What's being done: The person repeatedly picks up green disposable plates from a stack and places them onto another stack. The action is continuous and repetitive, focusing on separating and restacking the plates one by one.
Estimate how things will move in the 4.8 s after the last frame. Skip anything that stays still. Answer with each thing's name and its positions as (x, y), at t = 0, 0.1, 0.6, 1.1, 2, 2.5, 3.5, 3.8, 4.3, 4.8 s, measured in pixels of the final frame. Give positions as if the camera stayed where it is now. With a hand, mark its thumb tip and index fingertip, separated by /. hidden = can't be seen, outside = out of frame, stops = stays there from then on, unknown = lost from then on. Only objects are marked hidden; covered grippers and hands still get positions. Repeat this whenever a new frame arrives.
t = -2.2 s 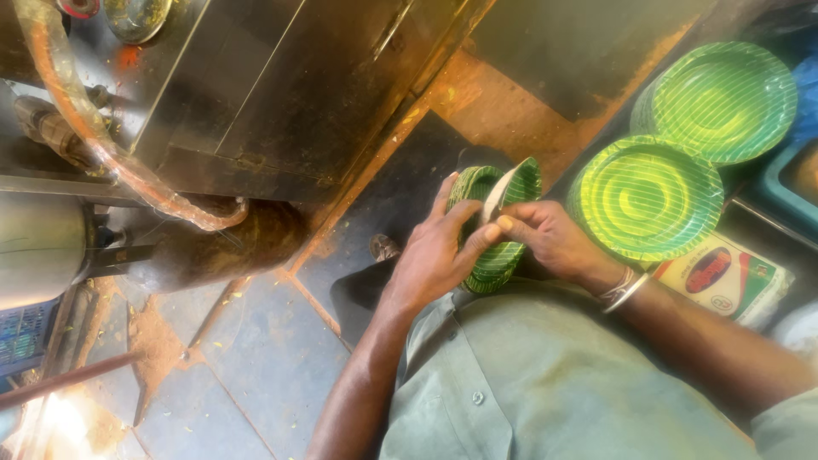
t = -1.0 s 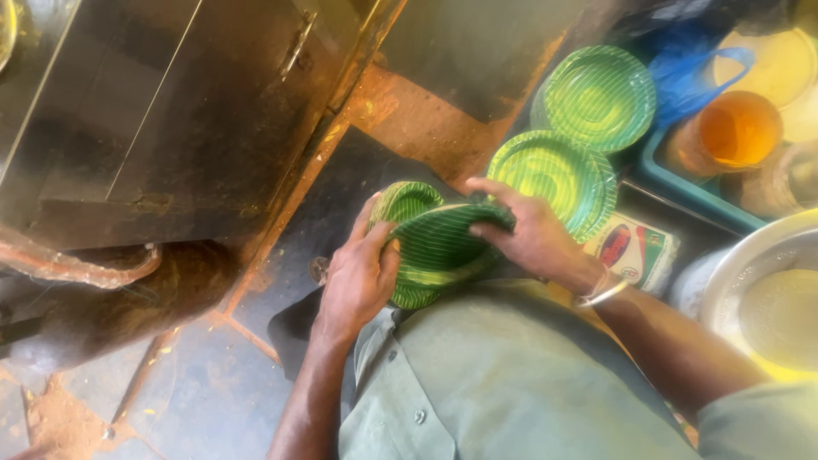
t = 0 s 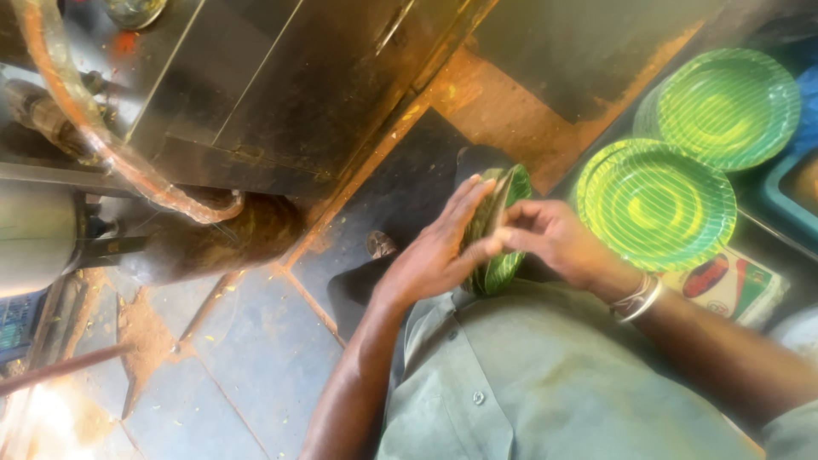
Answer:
small stack of green paper plates: (486, 235) (482, 232) (485, 232) (489, 229) (452, 242) (489, 224) stops
green paper plate: (509, 224) (506, 228) (510, 216) (517, 208) (797, 138) (678, 205) hidden hidden hidden hidden
green paper plate: hidden hidden hidden hidden (474, 211) (518, 237) (635, 196) (651, 190) (653, 200) (653, 200)
left hand: (497, 246)/(484, 183) (487, 226)/(487, 185) (498, 234)/(484, 215) (480, 228)/(483, 214) (420, 210)/(413, 188) (463, 231)/(461, 214) (455, 220)/(443, 178) stops
right hand: (504, 236)/(497, 233) (512, 230)/(503, 230) (502, 229)/(489, 230) (486, 227)/(479, 226) (765, 243)/(760, 231) (551, 211)/(546, 174) (580, 259)/(581, 221) (563, 232)/(609, 169) (613, 208)/(686, 132) (549, 215)/(609, 137)

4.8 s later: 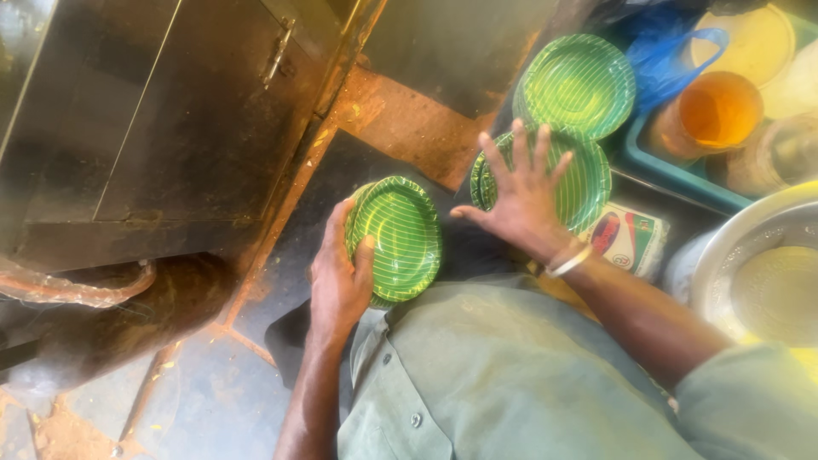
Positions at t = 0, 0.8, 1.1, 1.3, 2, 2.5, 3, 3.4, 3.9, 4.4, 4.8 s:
small stack of green paper plates: (395, 239) (399, 242) (397, 241) (405, 238) (391, 240) (394, 243) (397, 243) (380, 250) (385, 254) (386, 243) (403, 239)
green paper plate: hidden hidden hidden hidden (421, 226) (427, 218) (430, 215) (425, 199) (550, 181) hidden hidden
green paper plate: hidden hidden hidden hidden hidden hidden hidden (382, 222) (413, 224) (529, 166) (541, 188)
left hand: (366, 240)/(345, 201) (369, 238)/(350, 197) (370, 239)/(348, 199) (402, 264)/(366, 193) (406, 239)/(399, 227) (406, 225)/(402, 220) (397, 223)/(401, 216) (362, 224)/(355, 207) (362, 231)/(361, 218) (375, 248)/(361, 204) (413, 289)/(394, 202)
right hand: (459, 215)/(492, 133) (555, 178)/(571, 136) (500, 207)/(507, 160) (499, 196)/(501, 164) (426, 222)/(417, 226) (418, 232)/(409, 238) (417, 234)/(404, 230) (417, 234)/(414, 239) (530, 228)/(534, 226) (555, 135)/(558, 104) (421, 246)/(416, 236)

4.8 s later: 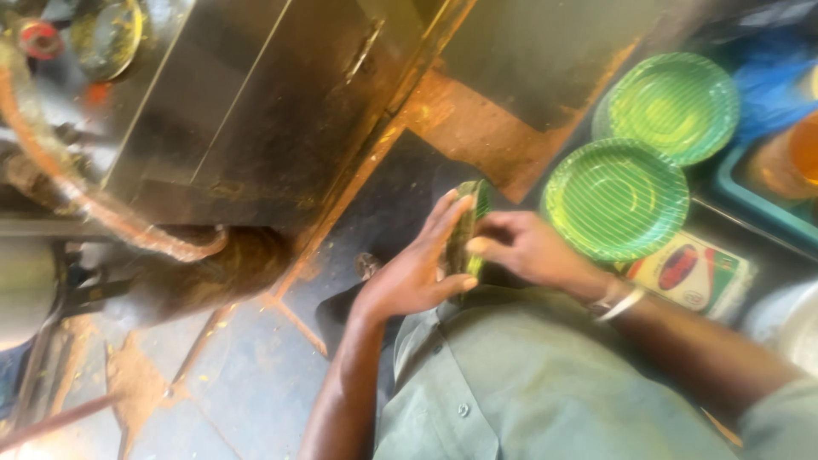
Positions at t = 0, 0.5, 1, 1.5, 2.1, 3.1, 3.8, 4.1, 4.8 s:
small stack of green paper plates: (467, 235) (449, 231) (447, 238) (447, 240) (449, 241) (486, 281) (437, 232) (450, 238) (450, 236)
green paper plate: hidden (471, 228) (469, 222) (470, 216) (471, 223) (515, 257) (453, 218) (467, 200) (642, 152)
left hand: (470, 285)/(462, 198) (465, 238)/(452, 216) (463, 230)/(453, 225) (456, 224)/(447, 221) (466, 237)/(450, 217) (467, 244)/(466, 236) (437, 216)/(434, 223) (452, 214)/(446, 213) (451, 237)/(425, 188)
right hand: (480, 245)/(476, 235) (476, 219)/(467, 230) (468, 242)/(458, 239) (462, 248)/(452, 233) (470, 227)/(453, 222) (512, 269)/(506, 260) (436, 280)/(440, 235) (460, 254)/(458, 237) (611, 226)/(611, 214)

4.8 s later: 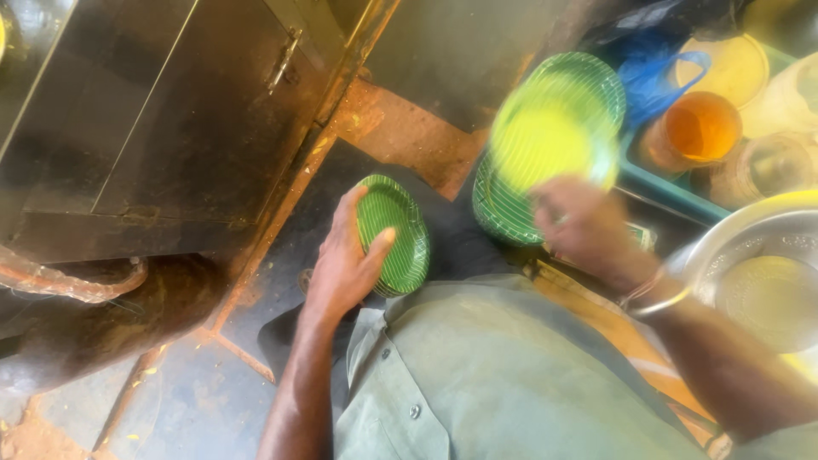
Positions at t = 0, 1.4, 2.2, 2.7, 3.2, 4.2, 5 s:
small stack of green paper plates: (390, 235) (387, 239) (389, 241) (392, 243) (391, 243) (395, 243) (382, 250)
green paper plate: (552, 138) (540, 194) stops
green paper plate: hidden (407, 225) (410, 221) (407, 214) (409, 218) (414, 209) (614, 114)
left hand: (391, 236)/(360, 191) (398, 234)/(390, 214) (397, 233)/(386, 223) (389, 220)/(384, 228) (393, 224)/(387, 226) (395, 230)/(385, 221) (348, 230)/(350, 222)
right hand: (537, 210)/(536, 199) (409, 230)/(401, 236) (411, 242)/(396, 238) (404, 269)/(396, 254) (407, 257)/(393, 235) (397, 221)/(399, 213) (597, 199)/(600, 191)

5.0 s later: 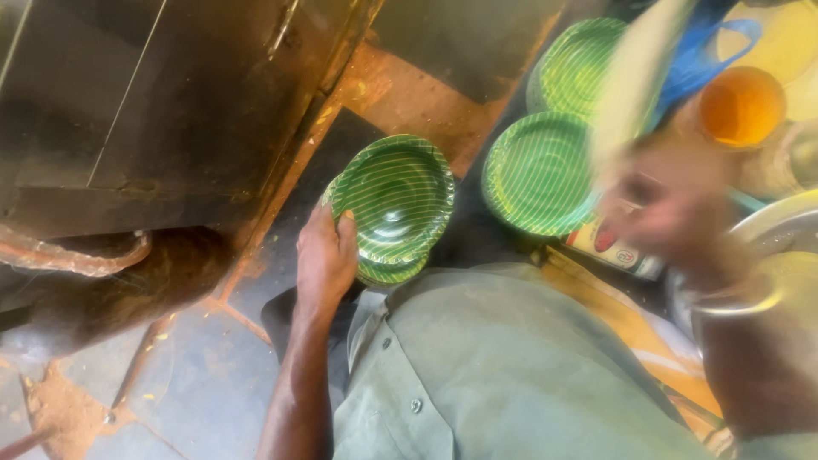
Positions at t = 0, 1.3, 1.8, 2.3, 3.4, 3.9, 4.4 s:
small stack of green paper plates: (381, 236) (403, 220) (393, 217) (388, 219) (395, 222) (394, 222) (408, 217)
green paper plate: (394, 199) (542, 180) stops
green paper plate: hidden hidden (416, 209) (409, 207) (416, 200) (412, 199) (445, 195)
left hand: (344, 216)/(347, 207) (432, 275)/(384, 171) (387, 226)/(389, 188) (403, 219)/(388, 196) (394, 222)/(386, 205) (392, 233)/(387, 213) (389, 224)/(388, 216)
right hand: (612, 183)/(615, 175) (398, 234)/(399, 224) (422, 211)/(417, 206) (421, 203)/(410, 214) (407, 215)/(397, 228) (407, 224)/(402, 224) (420, 218)/(411, 217)

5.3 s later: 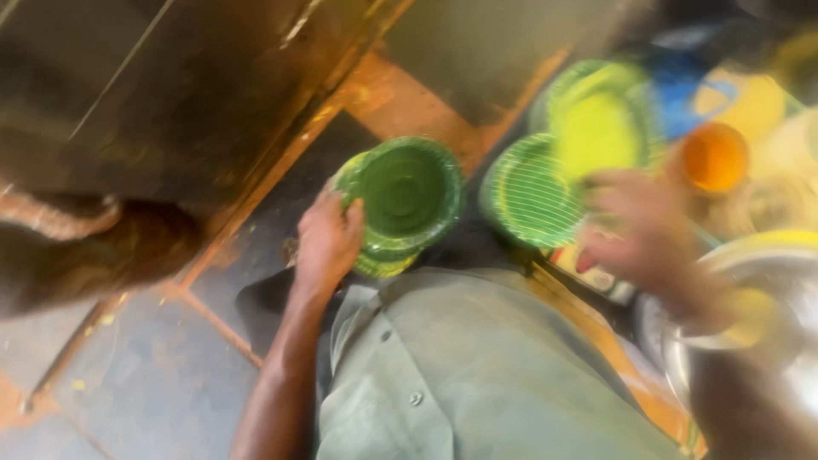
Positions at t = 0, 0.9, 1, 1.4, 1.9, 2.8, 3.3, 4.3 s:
small stack of green paper plates: (381, 230) (408, 210) (413, 211) (440, 215) (418, 215) (420, 216) (395, 228) (415, 216)
green paper plate: (403, 194) (591, 191) (594, 196) (594, 196) (594, 196) (594, 196) (594, 196) hidden
green paper plate: hidden hidden hidden hidden (433, 213) (441, 205) (497, 223) hidden
green paper plate: hidden hidden hidden hidden hidden hidden (415, 204) (567, 199)
left hand: (358, 203)/(350, 205) (389, 203)/(373, 161) (393, 214)/(377, 165) (433, 240)/(436, 181) (419, 221)/(422, 200) (447, 236)/(425, 213) (369, 206)/(362, 194) (403, 220)/(398, 175)
right hand: (596, 222)/(597, 216) (572, 206)/(609, 161) (566, 204)/(596, 163) (484, 220)/(489, 202) (442, 214)/(434, 222) (443, 219)/(434, 223) (518, 231)/(500, 223) (586, 178)/(618, 134)

